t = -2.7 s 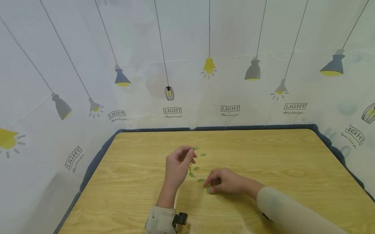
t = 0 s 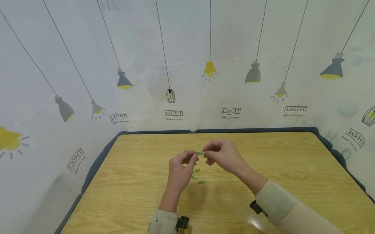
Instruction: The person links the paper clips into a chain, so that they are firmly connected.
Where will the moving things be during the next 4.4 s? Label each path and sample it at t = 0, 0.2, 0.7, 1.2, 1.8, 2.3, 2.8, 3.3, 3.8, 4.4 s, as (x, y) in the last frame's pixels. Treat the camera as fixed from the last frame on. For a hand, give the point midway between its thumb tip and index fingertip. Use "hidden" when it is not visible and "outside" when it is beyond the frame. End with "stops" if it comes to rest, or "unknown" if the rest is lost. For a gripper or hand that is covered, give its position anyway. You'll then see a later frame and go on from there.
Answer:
green paper clip chain: (193, 172) (193, 173) (195, 173) (193, 173) (185, 176) stops
green paper clip: (201, 153) (202, 153) (205, 151) (203, 150) (193, 155) (192, 161) stops
green paper clip: (202, 182) (202, 182) (202, 182) (202, 182) (202, 182) (202, 182) (201, 183) (202, 179) (206, 157) (200, 154)
left hand: (198, 153) (197, 152) (201, 153) (201, 150) (191, 155) (191, 160) stops
right hand: (203, 151) (205, 151) (208, 149) (205, 149) (203, 159) (202, 176) (201, 180) (202, 176) (207, 158) (202, 152)

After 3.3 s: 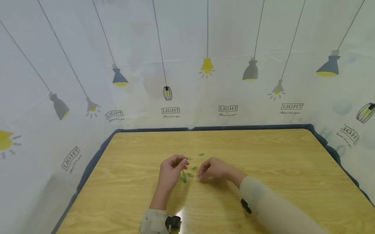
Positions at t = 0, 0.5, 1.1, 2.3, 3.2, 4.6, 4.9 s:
green paper clip: (199, 177) (204, 155) (198, 153) (196, 158) (192, 161) (195, 151) (194, 152)
left hand: (188, 157) (189, 156) (189, 156) (188, 158) (191, 161) (193, 151) (193, 151)
right hand: (200, 174) (205, 156) (199, 150) (198, 156) (196, 159) (201, 154) (202, 155)

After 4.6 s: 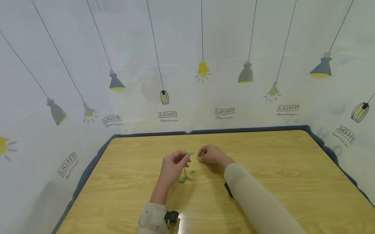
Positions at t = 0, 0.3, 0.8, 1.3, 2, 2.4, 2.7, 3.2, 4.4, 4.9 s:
green paper clip chain: (185, 174) (185, 175) (180, 175) (181, 176) (181, 179) (181, 180) (181, 183) stops
green paper clip: (192, 153) (191, 154) (184, 153) (187, 154) (187, 159) (187, 162) (186, 164) (186, 164) hidden hidden
green paper clip: (198, 158) (199, 160) (198, 160) (200, 155) (189, 154) (188, 160) (188, 162) stops
left hand: (191, 154) (190, 154) (184, 153) (186, 154) (186, 159) (186, 161) stops
right hand: (198, 157) (199, 158) (200, 157) (201, 154) (192, 153) (191, 158) (190, 160) stops

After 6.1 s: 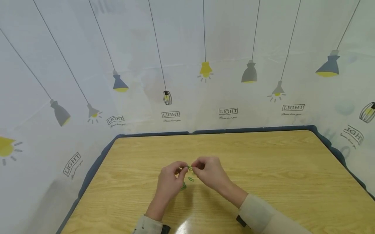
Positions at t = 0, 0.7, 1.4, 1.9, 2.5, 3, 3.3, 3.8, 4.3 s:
green paper clip: (194, 173) (194, 173) (194, 173) (194, 173) (194, 173) (193, 170) (191, 154) (191, 163) (194, 163)
right hand: (192, 166) (193, 163) (193, 161) (196, 165) (196, 169) (196, 165) (194, 152) (194, 158) (196, 158)

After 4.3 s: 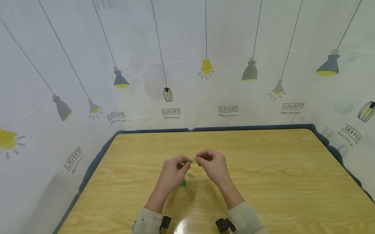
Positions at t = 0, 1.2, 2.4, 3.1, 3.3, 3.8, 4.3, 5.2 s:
green paper clip: (194, 159) (193, 160) (184, 158) (185, 158) (185, 158) (186, 159) (187, 158) (189, 158)
green paper clip: (190, 175) (190, 175) (190, 175) (190, 175) (190, 175) (191, 175) (194, 170) (194, 156)
left hand: (192, 161) (195, 160) (184, 158) (186, 158) (186, 157) (186, 158) (187, 157) (190, 157)
right hand: (196, 155) (194, 156) (189, 163) (190, 171) (190, 171) (192, 172) (194, 168) (195, 152)

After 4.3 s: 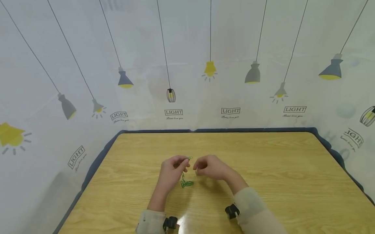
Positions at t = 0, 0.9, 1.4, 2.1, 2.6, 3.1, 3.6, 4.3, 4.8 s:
green paper clip chain: (186, 182) (187, 182) (189, 183) (190, 183) (189, 181) (193, 163) (209, 157) (214, 156) (216, 156)
green paper clip: (196, 170) (197, 157) (196, 156) (198, 158) (202, 158) (213, 155) (231, 152) (244, 150) (250, 150)
right hand: (196, 168) (198, 153) (198, 153) (199, 154) (204, 153) (215, 151) (231, 148) (244, 145) (250, 146)

